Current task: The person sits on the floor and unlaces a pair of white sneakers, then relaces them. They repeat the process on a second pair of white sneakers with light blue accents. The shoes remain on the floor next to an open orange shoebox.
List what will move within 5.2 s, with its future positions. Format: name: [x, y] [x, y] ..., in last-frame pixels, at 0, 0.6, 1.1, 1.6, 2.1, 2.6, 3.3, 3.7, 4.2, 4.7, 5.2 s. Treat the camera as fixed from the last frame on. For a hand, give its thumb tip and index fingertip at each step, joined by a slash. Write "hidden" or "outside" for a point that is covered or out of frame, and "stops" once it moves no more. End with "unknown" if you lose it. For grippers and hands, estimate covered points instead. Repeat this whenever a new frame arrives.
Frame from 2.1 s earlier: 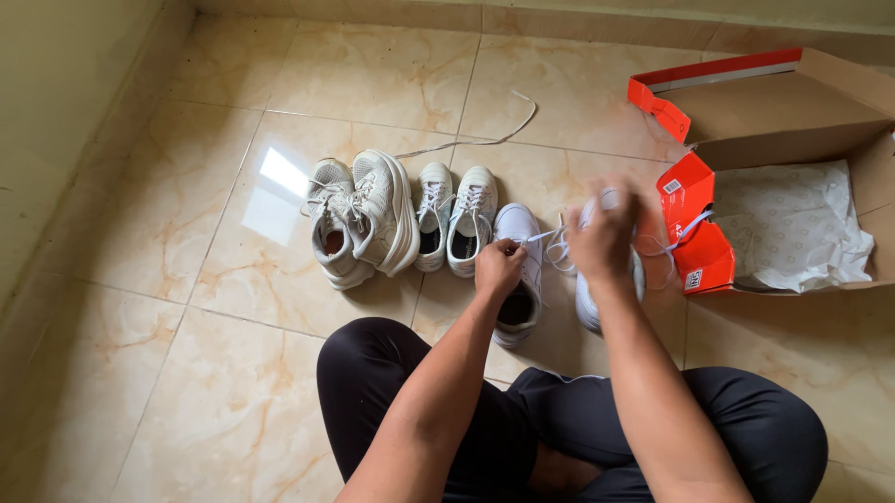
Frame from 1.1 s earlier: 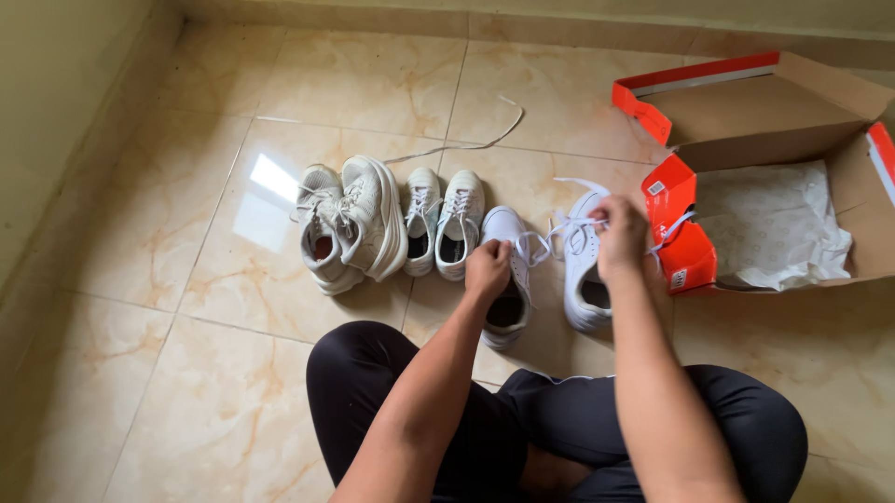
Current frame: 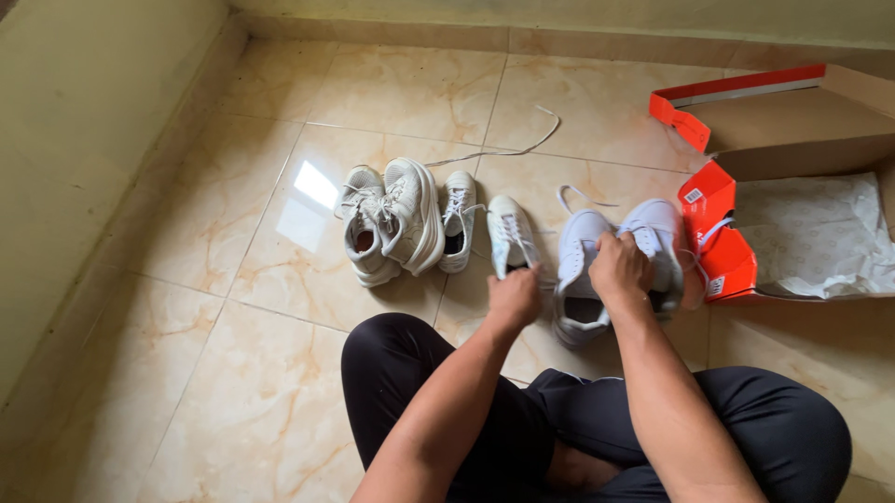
white sneaker with light blue accents and sole: [512, 239] [530, 241] [533, 240] [534, 267] [540, 256] [552, 264] [541, 261] [540, 256] [538, 243] [533, 242] [515, 227]
white shoelace of the blue-accented sneaker: [512, 229] [533, 230] [539, 235] [543, 256] [552, 245] [566, 249] [556, 244] [549, 243] [548, 235] [543, 235] [522, 220]
left hand: [532, 290]/[541, 267] [532, 264]/[514, 242] [513, 228]/[512, 232] [509, 235]/[535, 238] [513, 227]/[532, 222] [540, 237]/[544, 233] [532, 234]/[555, 249] [526, 233]/[550, 241] [524, 228]/[535, 220] [519, 226]/[527, 221] [495, 215]/[518, 210]
right hand: [601, 255]/[596, 243] [547, 260]/[555, 259] [547, 277]/[560, 264] [552, 278]/[563, 265] [567, 262]/[571, 255] [582, 251]/[585, 250] [558, 263]/[563, 262] [573, 251]/[565, 252] [559, 260]/[560, 250] [552, 264]/[556, 252] [550, 262]/[562, 247]

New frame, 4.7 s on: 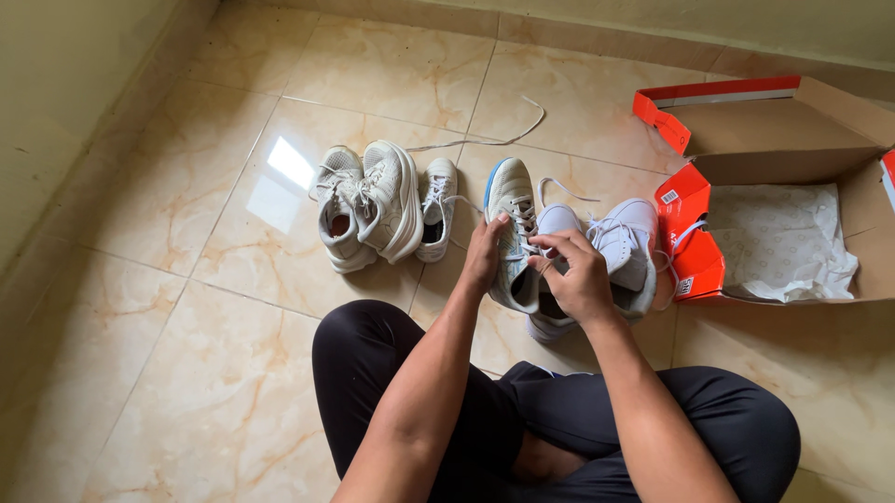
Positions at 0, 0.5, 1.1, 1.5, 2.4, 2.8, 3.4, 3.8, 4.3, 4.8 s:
white sneaker with light blue accents and sole: [513, 233] [497, 218] [476, 214] [458, 204] [537, 218] [565, 232] [542, 235] [541, 233] [540, 225] [544, 223]
plain white sneaker: [557, 272] [557, 272] [568, 267] [562, 264] [545, 288] stops
white shoelace of the blue-accented sneaker: [524, 228] [504, 211] [471, 200] [447, 190] [533, 222] [556, 246] [538, 259] [545, 242] [544, 234] [560, 227]
left hand: [500, 217]/[509, 212] [477, 204]/[500, 200] [443, 201]/[476, 190] [426, 199]/[459, 173] [486, 212]/[513, 205] [497, 211]/[523, 218] [514, 217]/[524, 199] [515, 214]/[528, 194] [523, 224]/[520, 190] [512, 212]/[532, 200]
right hand: [532, 258]/[537, 246] [530, 255]/[543, 240] [544, 309]/[551, 289] [539, 258]/[550, 251] [556, 237]/[571, 230] [577, 230]/[583, 224] [555, 242]/[558, 237] [557, 238]/[562, 245] [568, 235]/[565, 236] [618, 225]/[606, 231]

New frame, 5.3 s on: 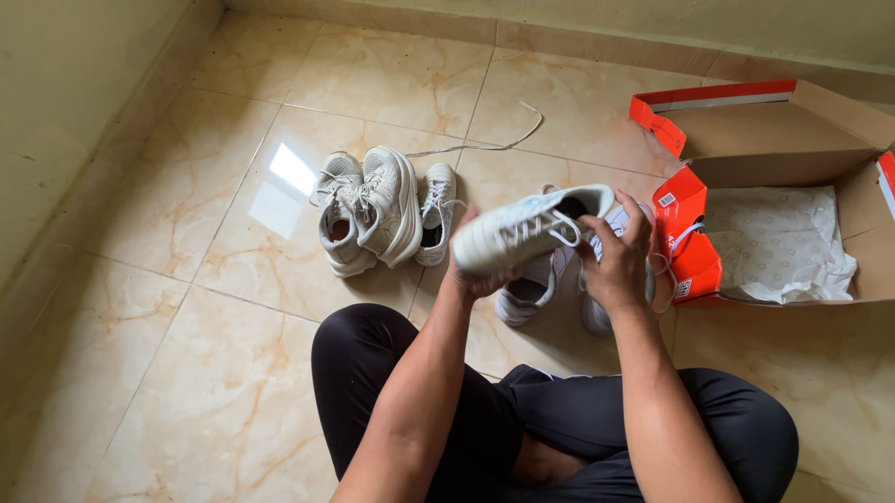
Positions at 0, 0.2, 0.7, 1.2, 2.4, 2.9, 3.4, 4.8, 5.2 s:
white sneaker with light blue accents and sole: [531, 229] [527, 228] [526, 214] [524, 204] [522, 227] stops
white shoelace of the blue-accented sneaker: [538, 229] [537, 218] [548, 219] [543, 211] [530, 225] [542, 234] [544, 236] [545, 225] [539, 228]
left hand: [468, 204]/[524, 212] [462, 207]/[516, 203] [495, 211]/[507, 219] [523, 227]/[526, 219] [496, 217]/[533, 224] [511, 220]/[529, 226] [513, 226]/[528, 228] [530, 249]/[539, 228] [518, 232]/[520, 219]
right hand: [576, 241]/[581, 222] [568, 245]/[576, 228] [576, 232]/[558, 241] [554, 241]/[558, 240] [541, 252]/[548, 232] [575, 236]/[577, 232] [555, 240]/[561, 229] [565, 238]/[568, 239] [562, 245]/[564, 254]

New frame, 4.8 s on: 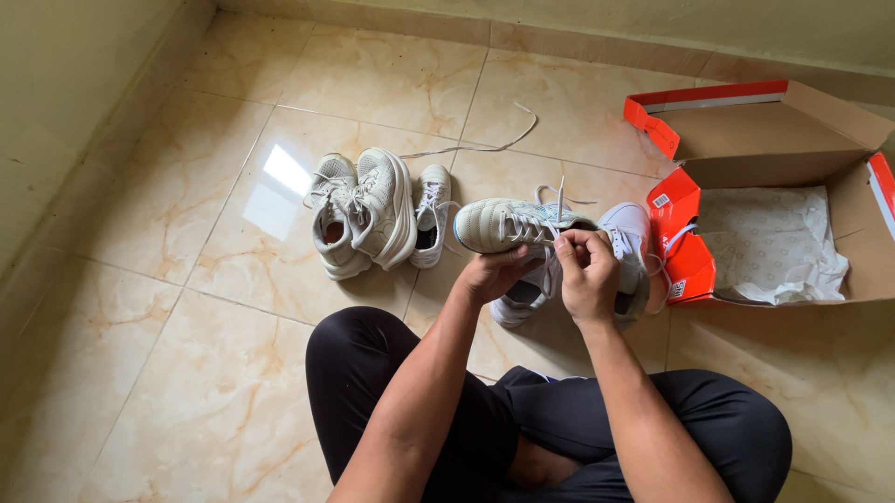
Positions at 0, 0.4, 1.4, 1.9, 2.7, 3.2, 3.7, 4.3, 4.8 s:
white sneaker with light blue accents and sole: [520, 226] [516, 222] [519, 228] [520, 227] [526, 245] [524, 242] [528, 246] [519, 242] [524, 247]
white shoelace of the blue-accented sneaker: [538, 226] [533, 229] [530, 228] [536, 228] [536, 228] [555, 238] [536, 228] stops
left hand: [523, 250]/[533, 228] [511, 233]/[514, 220] [510, 223]/[530, 232] [521, 233]/[531, 235] [511, 223]/[538, 236] [508, 219]/[536, 231] [507, 220]/[543, 235] [493, 213]/[538, 228] [501, 220]/[540, 237]
right hand: [558, 239]/[561, 240] [555, 246]/[557, 255] [543, 250]/[538, 259] [555, 244]/[552, 249] [543, 251]/[542, 239] [606, 228]/[615, 221] [538, 252]/[540, 246] [563, 243]/[583, 227] [539, 260]/[543, 240]

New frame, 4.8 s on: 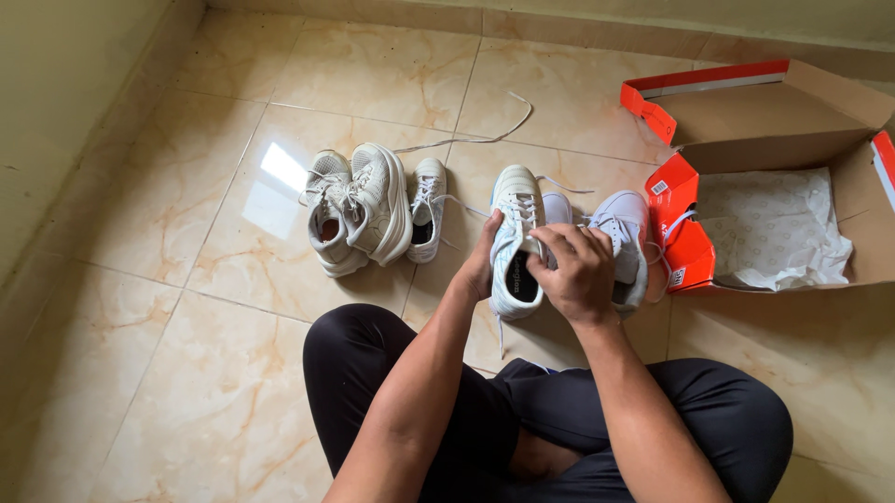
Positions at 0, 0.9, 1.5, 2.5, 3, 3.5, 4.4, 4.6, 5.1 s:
white sneaker with light blue accents and sole: [517, 239] [514, 234] [542, 219] [510, 223] [484, 216] [507, 224] [526, 237] [513, 236] [523, 241]
white shoelace of the blue-accented sneaker: [523, 215] [521, 226] [562, 233] [516, 210] [531, 208] [510, 212] [536, 231] [525, 219] [532, 223]
left hand: [494, 212]/[535, 228] [506, 227]/[519, 229] [530, 243]/[517, 220] [489, 213]/[526, 217] [454, 200]/[509, 215] [479, 209]/[521, 215] [502, 210]/[536, 218] [485, 208]/[535, 222] [504, 213]/[541, 227]
right hand: [532, 252]/[534, 231] [546, 243]/[548, 228] [583, 232]/[575, 221] [533, 238]/[539, 232] [664, 197]/[667, 202] [525, 243]/[529, 215] [540, 249]/[556, 245] [548, 233]/[552, 213] [540, 237]/[544, 228]

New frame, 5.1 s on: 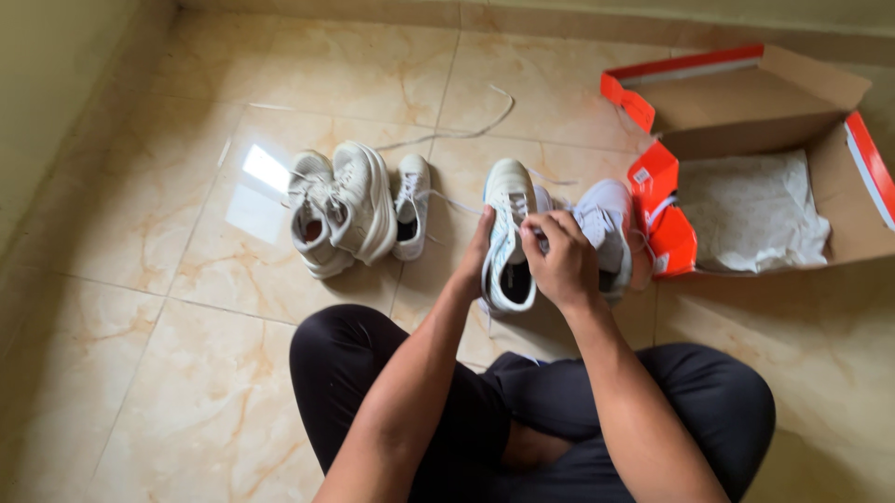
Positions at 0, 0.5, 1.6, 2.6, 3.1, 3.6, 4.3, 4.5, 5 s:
white sneaker with light blue accents and sole: [509, 233] [514, 238] [514, 243] [516, 244] [514, 244] [512, 241] [515, 240] [511, 236] [502, 212]
white shoelace of the blue-accented sneaker: [515, 215] [533, 224] [531, 226] [544, 228] [525, 224] [533, 217] [524, 218] [519, 214] [522, 204]
left hand: [488, 207]/[527, 219] [493, 210]/[529, 221] [495, 214]/[532, 225] [499, 212]/[532, 229] [497, 215]/[528, 229] [494, 213]/[530, 225] [506, 220]/[521, 218] [501, 216]/[516, 212] [503, 234]/[509, 204]
right hand: [523, 229]/[527, 220] [564, 209]/[558, 207] [568, 206]/[566, 209] [618, 193]/[623, 195] [532, 231]/[537, 227] [573, 214]/[589, 199] [514, 241]/[536, 254] [520, 233]/[534, 242] [542, 216]/[547, 224]

